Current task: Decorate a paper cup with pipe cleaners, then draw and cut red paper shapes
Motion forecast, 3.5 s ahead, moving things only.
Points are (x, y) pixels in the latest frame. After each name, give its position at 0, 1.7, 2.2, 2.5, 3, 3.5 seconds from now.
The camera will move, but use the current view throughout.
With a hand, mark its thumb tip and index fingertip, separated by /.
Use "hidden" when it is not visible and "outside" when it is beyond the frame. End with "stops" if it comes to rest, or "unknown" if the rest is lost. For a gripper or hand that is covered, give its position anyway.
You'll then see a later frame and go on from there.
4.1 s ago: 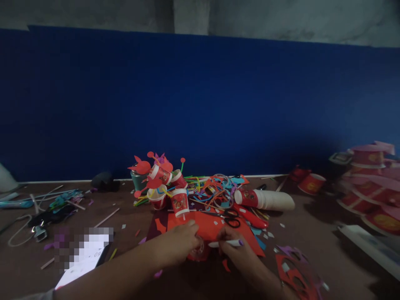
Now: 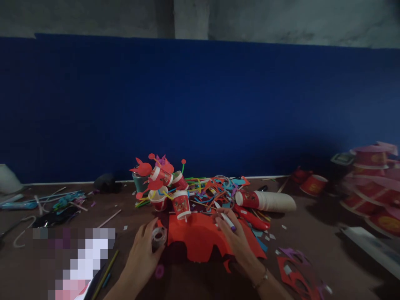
white marker with purple end: (226, 217) (201, 208) hidden hidden hidden hidden
left hand: (159, 244)/(159, 220) (179, 224)/(177, 218) (179, 226)/(179, 222) (178, 225)/(178, 223) (175, 219)/(174, 223) (179, 214)/(172, 217)
right hand: (217, 216)/(217, 214) (209, 210)/(202, 207) unknown

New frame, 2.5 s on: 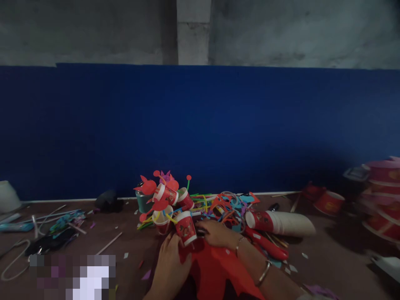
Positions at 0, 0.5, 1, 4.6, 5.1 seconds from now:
red patterned paper cup: (186, 228) (184, 227) (185, 227) (211, 201) (211, 201)
left hand: (185, 252)/(184, 250) (180, 244)/(180, 249) (185, 238)/(178, 241) (207, 297)/(212, 296) outside

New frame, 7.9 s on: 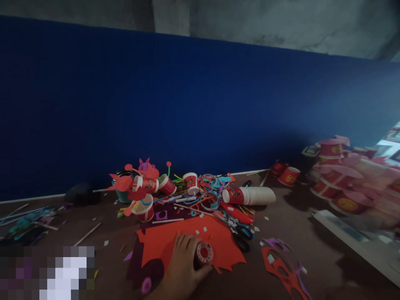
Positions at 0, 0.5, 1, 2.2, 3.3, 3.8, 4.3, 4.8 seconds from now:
white marker with purple end: (185, 199) (185, 199) (185, 199) hidden hidden (217, 207) (220, 227) (224, 250)

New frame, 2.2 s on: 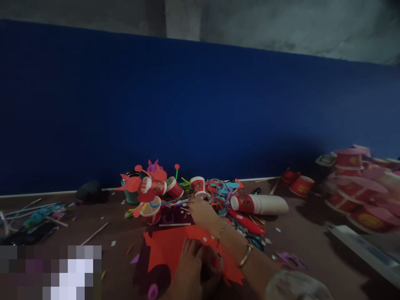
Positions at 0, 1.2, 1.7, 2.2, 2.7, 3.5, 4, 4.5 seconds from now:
white marker with purple end: hidden hidden (226, 214) (230, 236) (234, 261) (226, 249) (216, 261) (231, 267)
right hand: (192, 211)/(188, 212) (183, 212)/(183, 204) (224, 215)/(212, 210) unknown

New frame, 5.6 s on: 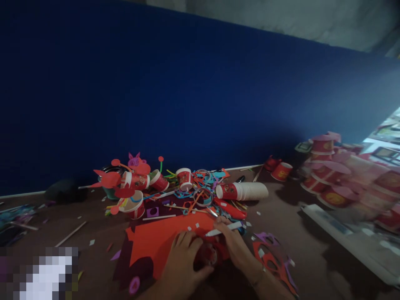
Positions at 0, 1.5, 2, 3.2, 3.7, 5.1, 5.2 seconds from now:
white marker with purple end: (224, 229) (224, 250) (210, 232) (222, 235) (227, 247) (223, 262) (227, 246)
left hand: (210, 271)/(207, 245) (211, 260)/(207, 247) (211, 260)/(208, 244) (213, 260)/(208, 243) (213, 259)/(207, 245) (211, 259)/(205, 244) (210, 259)/(205, 243)
right hand: (215, 225)/(222, 230) (211, 240)/(220, 250) (211, 244)/(212, 244) (217, 234)/(223, 237) (214, 239)/(222, 246) (212, 247)/(214, 252) (214, 233)/(218, 242)

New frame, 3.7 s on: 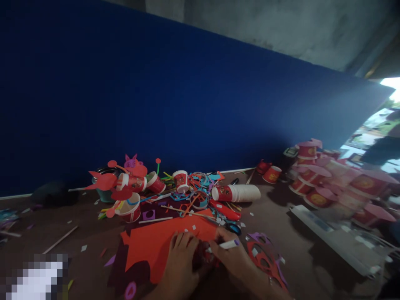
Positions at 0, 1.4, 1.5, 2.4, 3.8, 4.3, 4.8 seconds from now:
white marker with purple end: (225, 246) (222, 260) (225, 245) (219, 204) (212, 207) (171, 202) (171, 202)
clear tape roll: (208, 254) (205, 252) (204, 252) (196, 254) (196, 254) (185, 226) (176, 204)
left hand: (210, 260)/(203, 246) (207, 260)/(201, 246) (206, 261)/(201, 245) (165, 223)/(173, 212) (182, 212)/(189, 211) (155, 212)/(163, 206) (186, 261)/(190, 248)
right hand: (211, 240)/(218, 247) (209, 248)/(210, 253) (210, 235)/(214, 243) (209, 202)/(208, 200) (205, 201)/(205, 209) unknown

